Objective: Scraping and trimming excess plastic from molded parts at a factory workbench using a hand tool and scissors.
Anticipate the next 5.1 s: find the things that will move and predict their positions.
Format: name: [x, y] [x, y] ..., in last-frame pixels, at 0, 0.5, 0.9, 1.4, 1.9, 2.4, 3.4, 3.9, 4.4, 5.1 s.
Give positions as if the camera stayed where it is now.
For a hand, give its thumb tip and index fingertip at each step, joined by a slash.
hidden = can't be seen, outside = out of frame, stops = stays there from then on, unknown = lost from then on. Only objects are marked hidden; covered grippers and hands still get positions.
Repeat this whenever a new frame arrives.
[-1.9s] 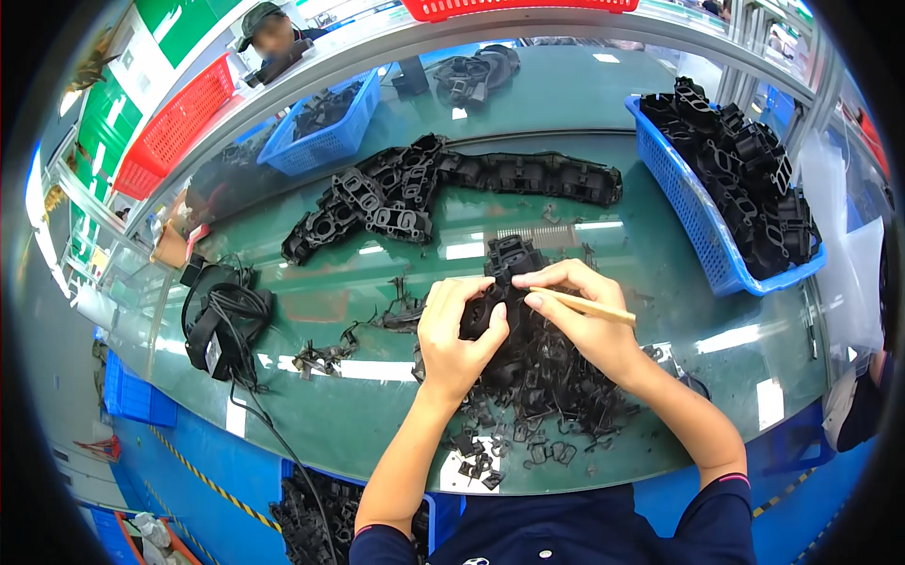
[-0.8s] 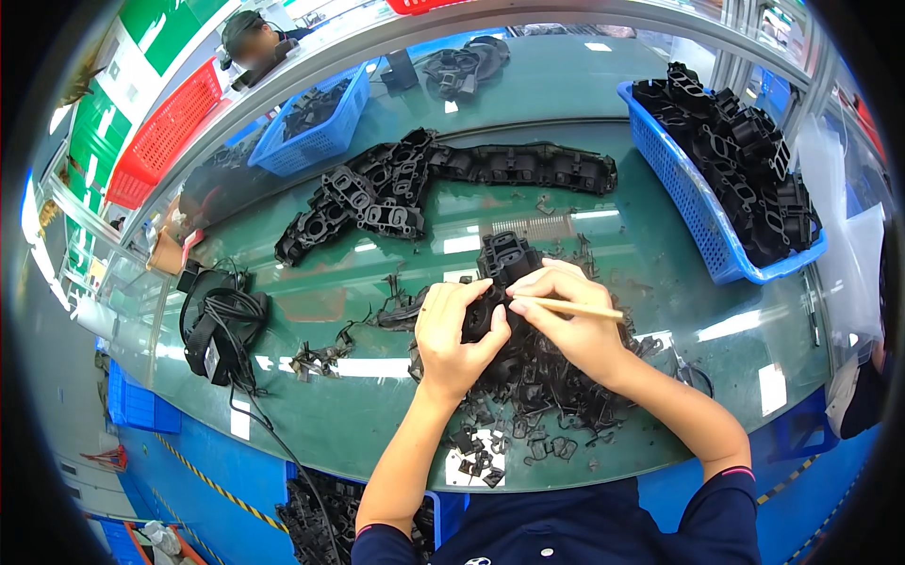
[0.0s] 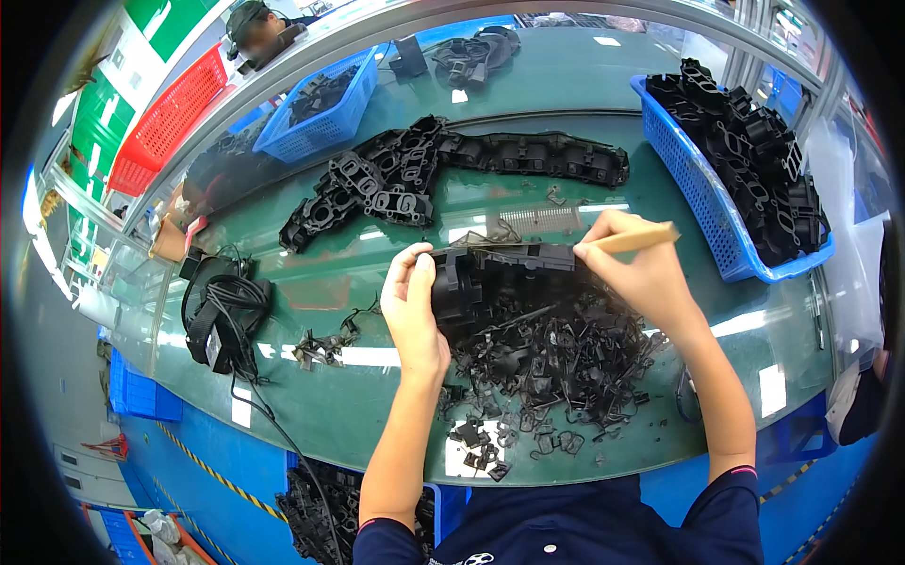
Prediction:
black molded part with two round holes: [506, 282] [505, 326] [516, 308] [510, 311] [521, 329] [501, 324] [508, 309] [507, 310] [518, 319] [499, 299]
trimming knife with yellow taped handle: [629, 240] [584, 312] [590, 295] [590, 301] [571, 329] [629, 267] [589, 311] [595, 295] [588, 311] [603, 317]
left hand: [424, 256]/[426, 245] [491, 308]/[494, 280] [547, 333]/[527, 253] [530, 327]/[513, 271] [539, 349]/[527, 286] [533, 352]/[507, 289] [502, 333]/[515, 250] [496, 328]/[516, 265] [521, 340]/[524, 279] [491, 319]/[497, 251]
right hand: [589, 244]/[600, 241] [533, 318]/[525, 288] [545, 290]/[550, 289] [543, 312]/[540, 273] [555, 319]/[540, 291] [586, 234]/[584, 242] [531, 307]/[541, 292] [537, 281]/[543, 282] [548, 304]/[558, 299] [546, 294]/[532, 275]

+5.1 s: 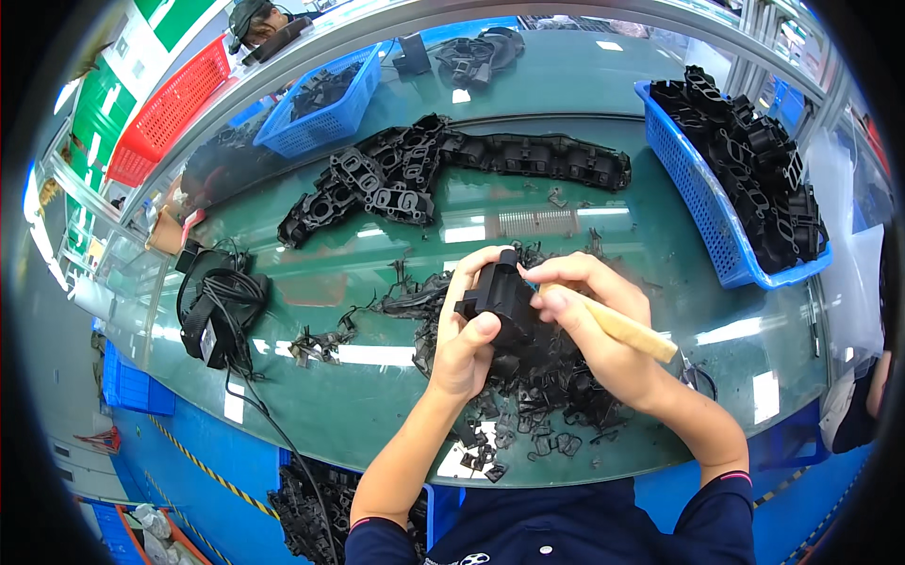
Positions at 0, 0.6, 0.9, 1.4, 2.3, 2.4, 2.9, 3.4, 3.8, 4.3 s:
black molded part with two round holes: [501, 299] [496, 297] [496, 298] [500, 301] [485, 302] [486, 302] [486, 312] [470, 296] stops
trimming knife with yellow taped handle: [605, 319] [601, 331] [603, 333] [628, 285] [601, 329] [602, 334] [636, 281] [589, 350] [589, 358] [575, 372]
left hand: [494, 320]/[499, 251] [504, 330]/[490, 247] [507, 330]/[490, 248] [502, 325]/[481, 248] [459, 310]/[488, 247] [461, 311]/[491, 249] [441, 308]/[491, 257] [419, 299]/[451, 233] [428, 308]/[450, 232] [440, 313]/[451, 234]
right hand: [548, 295]/[534, 277] [542, 319]/[546, 306] [542, 322]/[547, 307] [571, 259]/[578, 251] [538, 338]/[540, 323] [539, 340]/[541, 325] [583, 245]/[591, 238] [524, 343]/[533, 321] [525, 344]/[534, 323] [519, 344]/[533, 328]

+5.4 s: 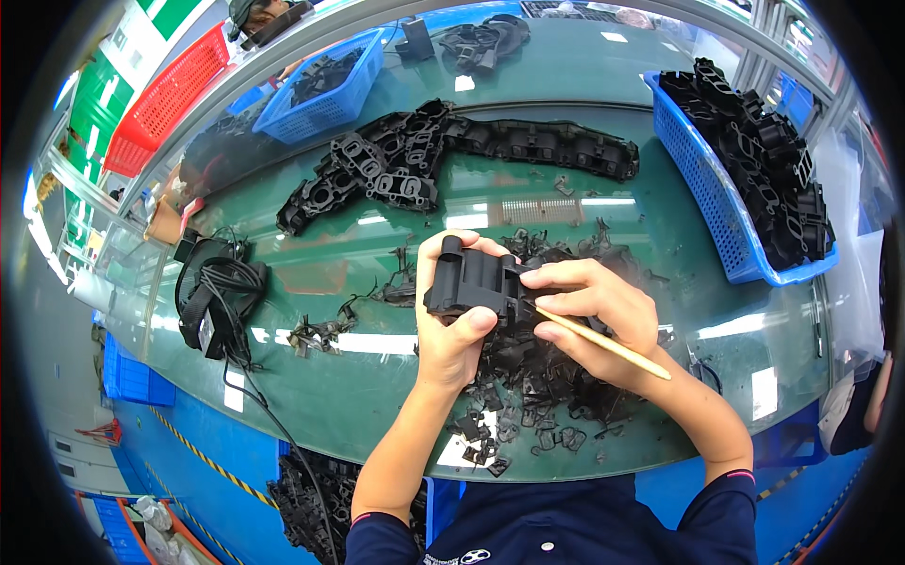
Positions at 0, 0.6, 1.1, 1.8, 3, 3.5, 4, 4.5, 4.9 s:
black molded part with two round holes: [475, 284] [476, 290] [486, 299] [461, 287] [475, 296] [495, 317] [498, 305] [495, 303] [471, 294]
trimming knife with yellow taped handle: [600, 340] [607, 341] [623, 325] [615, 329] [615, 356] [638, 322] [582, 328] [584, 316] [596, 319]
left hand: [494, 316]/[465, 231] [508, 334]/[453, 230] [518, 337]/[465, 247] [428, 304]/[440, 224] [437, 292]/[477, 226] [479, 319]/[489, 240] [538, 336]/[502, 248] [522, 329]/[497, 246] [434, 283]/[445, 225]
right hand: [535, 330]/[550, 305] [541, 326]/[549, 305] [557, 298]/[570, 287] [547, 343]/[551, 318] [544, 358]/[556, 343] [573, 275]/[564, 257] [543, 303]/[548, 291] [542, 305]/[554, 296] [553, 313]/[553, 289]

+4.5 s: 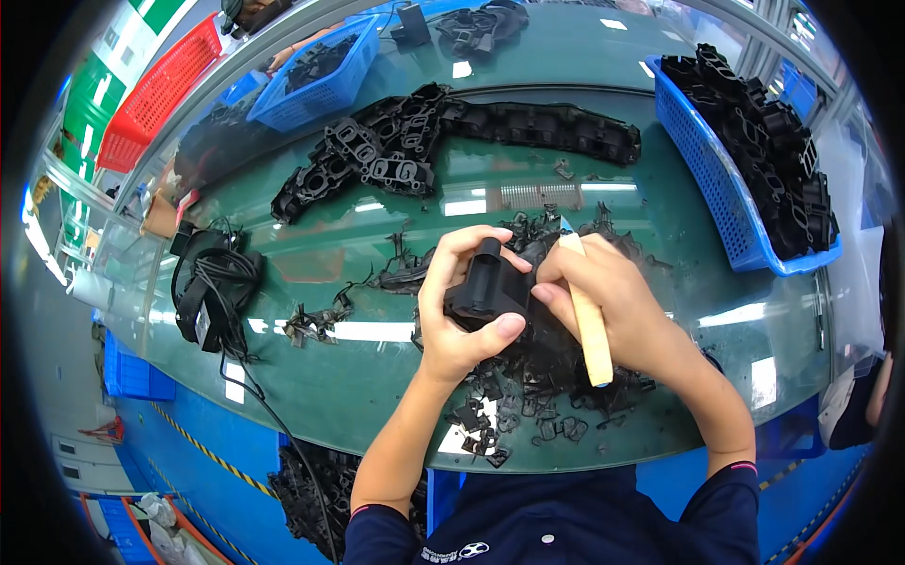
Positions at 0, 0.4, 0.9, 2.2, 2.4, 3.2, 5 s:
black molded part with two round holes: [492, 290] [467, 281] [466, 276] [463, 265] [472, 269] [467, 268] [483, 264]
trimming knife with yellow taped handle: [585, 304] [597, 307] [579, 302] [591, 298] [587, 303] [583, 317] [622, 297]
left hand: [520, 318]/[494, 231] [427, 270]/[440, 209] [444, 280]/[436, 212] [431, 263]/[437, 209] [466, 279]/[443, 212] [386, 242]/[445, 209] [450, 295]/[433, 199]
right hand: [541, 292]/[554, 282] [553, 300]/[553, 276] [543, 298]/[560, 282] [535, 281]/[543, 287] [541, 279]/[552, 282] [511, 335]/[541, 282] [560, 274]/[570, 272]

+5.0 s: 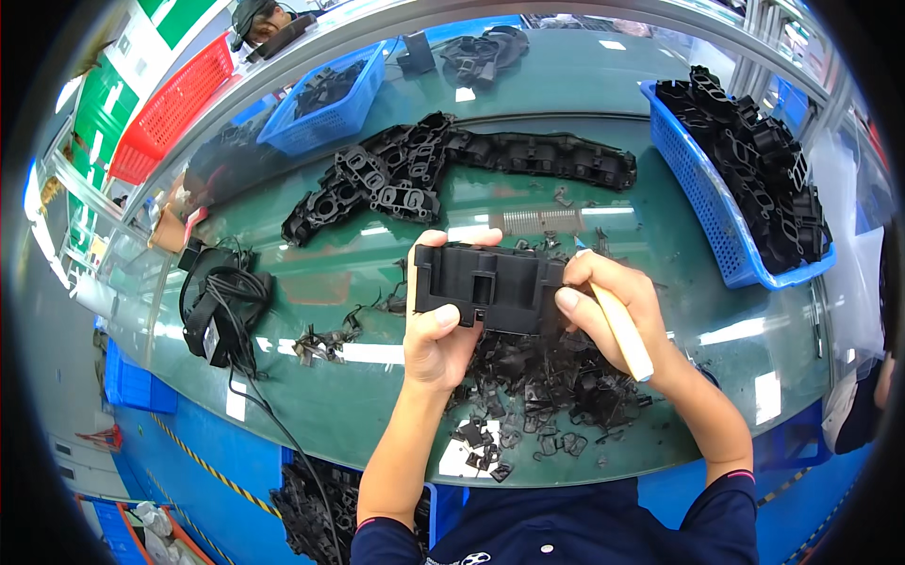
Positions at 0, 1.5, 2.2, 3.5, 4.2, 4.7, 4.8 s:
black molded part with two round holes: [486, 288] [506, 262] [484, 295] [499, 319] [508, 307] [514, 317] [512, 317]
trimming knife with yellow taped handle: [615, 316] [608, 303] [660, 270] [633, 316] [590, 342] [616, 326] [617, 303]
left hand: [457, 316]/[440, 228] [479, 270]/[475, 230] [495, 279]/[472, 243] [496, 311]/[507, 251] [528, 309]/[495, 244] [528, 316]/[502, 250] [522, 313]/[504, 250]
right hand: [557, 297]/[566, 295] [559, 291]/[570, 275] [617, 220]/[617, 236] [570, 312]/[583, 286] [552, 320]/[559, 304] [562, 305]/[563, 311] [565, 293]/[562, 307]

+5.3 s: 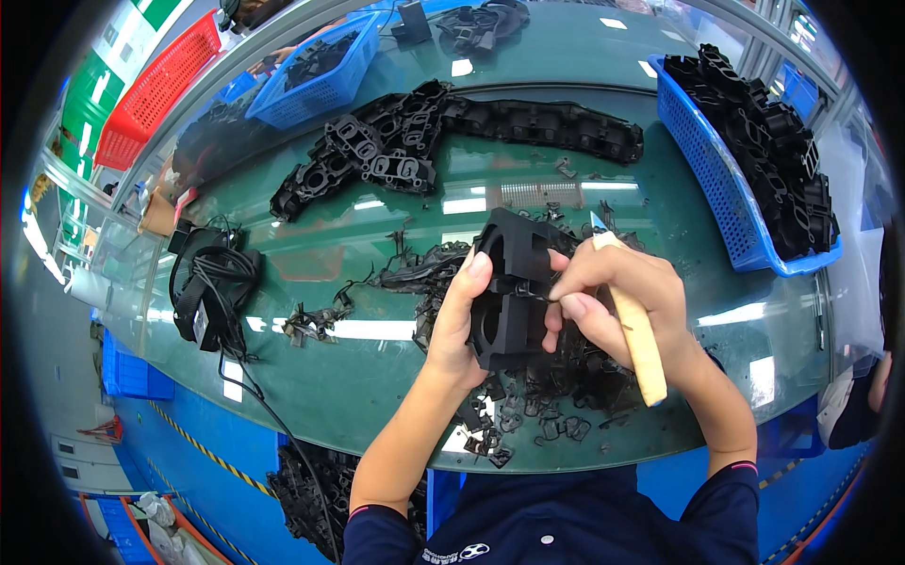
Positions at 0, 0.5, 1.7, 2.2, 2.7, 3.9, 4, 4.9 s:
black molded part with two round holes: [511, 290] [520, 293] [512, 293] [499, 295] [483, 294] [504, 299] [501, 294] [496, 279]
trimming knife with yellow taped handle: [629, 311] [611, 312] [605, 316] [714, 254] [676, 285] [625, 348] [620, 355] [634, 286]
left hand: [473, 251]/[536, 248] [504, 251]/[533, 245] [519, 272]/[510, 219] [448, 230]/[540, 219] [503, 302]/[474, 207] [516, 304]/[485, 218] [516, 294]/[487, 213] [524, 297]/[474, 202]
right hand: [564, 312]/[565, 296] [550, 308]/[549, 288] [557, 308]/[564, 300] [657, 208]/[654, 218] [612, 258]/[572, 271] [554, 336]/[564, 323] [549, 326]/[559, 316] [571, 285]/[568, 276]

